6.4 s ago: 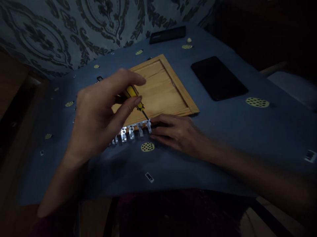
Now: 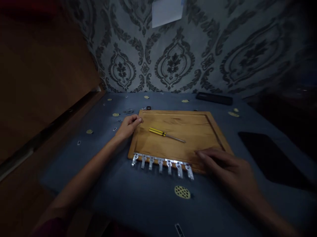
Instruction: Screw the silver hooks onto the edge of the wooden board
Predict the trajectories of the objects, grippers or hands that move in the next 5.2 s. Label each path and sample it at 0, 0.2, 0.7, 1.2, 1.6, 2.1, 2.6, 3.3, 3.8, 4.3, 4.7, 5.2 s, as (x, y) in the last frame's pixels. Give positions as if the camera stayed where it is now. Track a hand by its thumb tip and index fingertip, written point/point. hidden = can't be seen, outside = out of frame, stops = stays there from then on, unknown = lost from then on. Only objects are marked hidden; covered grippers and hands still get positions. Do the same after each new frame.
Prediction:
small metal screw: hidden (192, 151) (187, 152) (190, 157) (190, 156) (196, 157) (196, 160) (194, 163) hidden hidden hidden hidden
left hand: (143, 119)/(142, 122) (157, 127)/(153, 131) (190, 151)/(182, 157) (189, 152)/(186, 161) (190, 158)/(191, 160) (193, 166)/(189, 160) (191, 187)/(186, 162) (194, 184)/(187, 162) (200, 164)/(202, 163) (199, 178)/(200, 162) (190, 183)/(197, 157) (192, 182)/(195, 152)
right hand: (197, 152)/(196, 156) (194, 153)/(191, 154) (187, 156)/(184, 152) (188, 158)/(187, 157) (190, 159)/(191, 157) (196, 159)/(196, 158) (198, 162)/(195, 163) (197, 166)/(192, 167) (198, 166)/(192, 169) (197, 166)/(193, 169) (195, 166)/(190, 166) (196, 168)/(189, 169)

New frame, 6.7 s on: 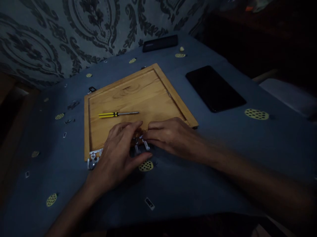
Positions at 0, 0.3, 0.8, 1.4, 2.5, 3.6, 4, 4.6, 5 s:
yellow-handled screwdriver: (116, 114) (116, 114) (116, 114) (116, 114) (116, 114) (115, 111) (95, 106) (121, 125) (126, 129)
left hand: (149, 151)/(142, 123) (149, 150)/(143, 123) (147, 150)/(143, 124) (148, 151)/(144, 126) (108, 119)/(107, 112) (102, 120)/(100, 118) (71, 106)/(64, 108) (85, 119)/(82, 112) (96, 120)/(92, 117)
right hand: (145, 138)/(143, 142) (144, 138)/(141, 141) (146, 138)/(142, 141) (146, 139)/(142, 142) (158, 128)/(155, 135) (149, 142)/(145, 141) stops

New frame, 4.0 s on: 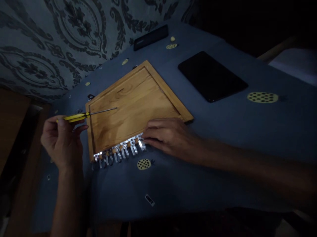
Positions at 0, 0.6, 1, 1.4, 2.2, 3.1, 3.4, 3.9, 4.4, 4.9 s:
yellow-handled screwdriver: (87, 115) (101, 131) (107, 133) (109, 133) (109, 134) (108, 134) (109, 134) (110, 136) (110, 137) (109, 134)
left hand: (67, 117)/(64, 120) (74, 128)/(72, 122) (85, 127)/(83, 125) (86, 128)/(85, 125) (87, 128)/(86, 125) (86, 128)/(85, 124) (88, 127)/(86, 124) (88, 130)/(87, 124) (104, 132)/(93, 118) (110, 126)/(90, 114)

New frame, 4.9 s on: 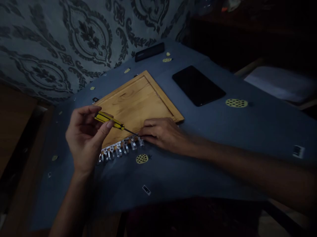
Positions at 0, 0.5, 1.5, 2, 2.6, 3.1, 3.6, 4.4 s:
left hand: (116, 120)/(102, 110) (123, 123)/(107, 106) (121, 121)/(107, 105) (119, 122)/(107, 105) (118, 122)/(105, 105) (119, 123)/(107, 105) (120, 122)/(109, 106) (120, 122)/(113, 103)

